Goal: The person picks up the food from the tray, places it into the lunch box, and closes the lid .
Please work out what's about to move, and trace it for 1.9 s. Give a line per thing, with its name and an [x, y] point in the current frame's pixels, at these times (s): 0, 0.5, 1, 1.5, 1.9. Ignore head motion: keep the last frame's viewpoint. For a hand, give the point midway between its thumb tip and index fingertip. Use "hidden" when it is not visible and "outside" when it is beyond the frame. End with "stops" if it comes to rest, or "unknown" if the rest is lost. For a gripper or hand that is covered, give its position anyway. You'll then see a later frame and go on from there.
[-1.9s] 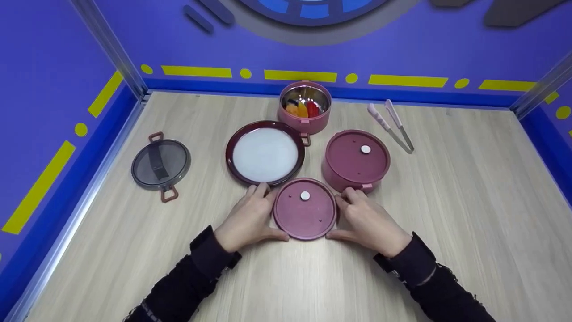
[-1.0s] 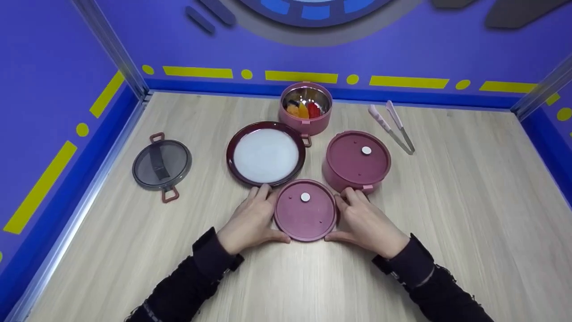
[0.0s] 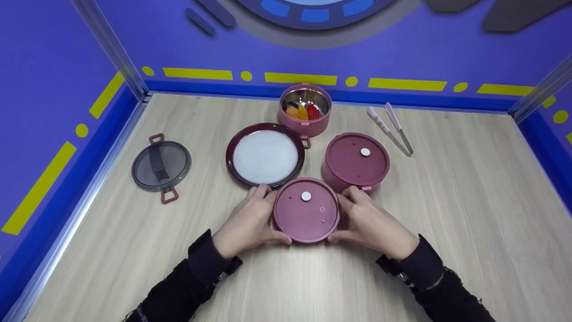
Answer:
pink round lid with white valve: [306, 210] [312, 196] [318, 164] [319, 126] [316, 100]
left hand: [289, 221] [293, 206] [298, 174] [301, 135] [299, 108]
right hand: [333, 221] [341, 208] [344, 178] [343, 141] [340, 118]

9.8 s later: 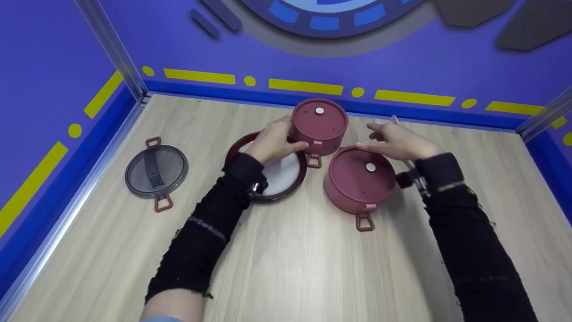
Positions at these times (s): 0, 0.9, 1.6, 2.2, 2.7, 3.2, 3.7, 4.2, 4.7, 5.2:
pink lidded lunch box with handles: [360, 181] [361, 180] [359, 191] [356, 208] [354, 207] [352, 212] [348, 225] stops
left hand: [305, 135] [345, 170] [342, 189] [338, 225] [332, 201] [333, 216] [328, 236] [323, 188] [301, 126] [309, 125]
right hand: [362, 138] [381, 191] [378, 198] [374, 210] [381, 222] [377, 224] [373, 230] [388, 204] [369, 140] [352, 138]

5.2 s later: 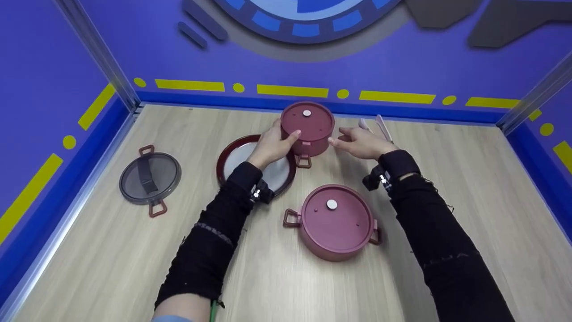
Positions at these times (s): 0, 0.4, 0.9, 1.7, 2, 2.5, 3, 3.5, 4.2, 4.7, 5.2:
pink round lid with white valve: [307, 121] [327, 123] [330, 122] [337, 141] [342, 149] [343, 149] [342, 148] [346, 139] [351, 165] [345, 197] [343, 204]
pink steel-lined lunch box with food: [307, 143] [326, 146] [329, 146] [336, 167] [341, 175] [342, 176] [340, 175] [344, 168] [348, 203] [342, 237] [340, 243]
left hand: [296, 127] [315, 139] [318, 143] [315, 149] [317, 153] [326, 156] [328, 158] [330, 146] [334, 175] [326, 206] [324, 214]
right hand: [337, 138] [347, 136] [348, 138] [361, 149] [364, 149] [363, 164] [361, 161] [365, 153] [376, 181] [367, 215] [365, 222]

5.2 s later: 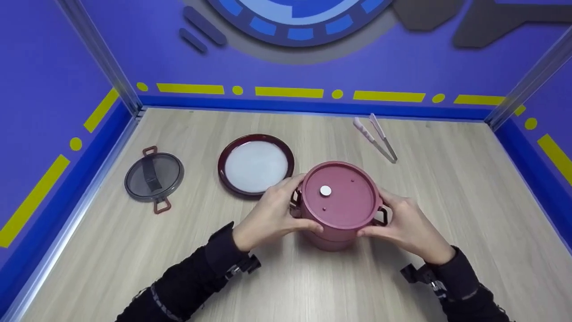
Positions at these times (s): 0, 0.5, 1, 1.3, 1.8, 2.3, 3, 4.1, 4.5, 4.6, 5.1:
left hand: [322, 204] [305, 210] [299, 216] [301, 214] [295, 215] [301, 209] [306, 178] stops
right hand: [360, 211] [367, 219] [370, 218] [372, 215] [376, 215] [377, 203] [369, 183] stops

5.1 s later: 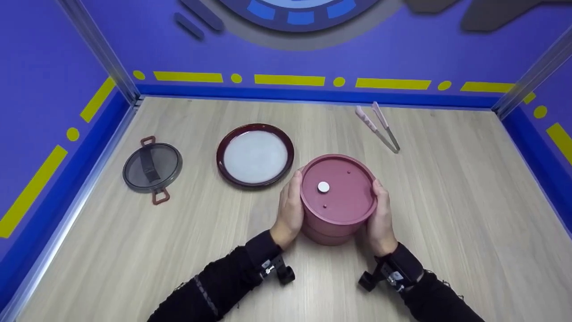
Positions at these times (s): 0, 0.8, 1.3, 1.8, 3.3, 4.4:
left hand: [308, 171] [299, 187] [290, 214] [289, 215] [291, 204] [156, 158]
right hand: [370, 178] [374, 188] [378, 224] [376, 223] [362, 213] [357, 215]

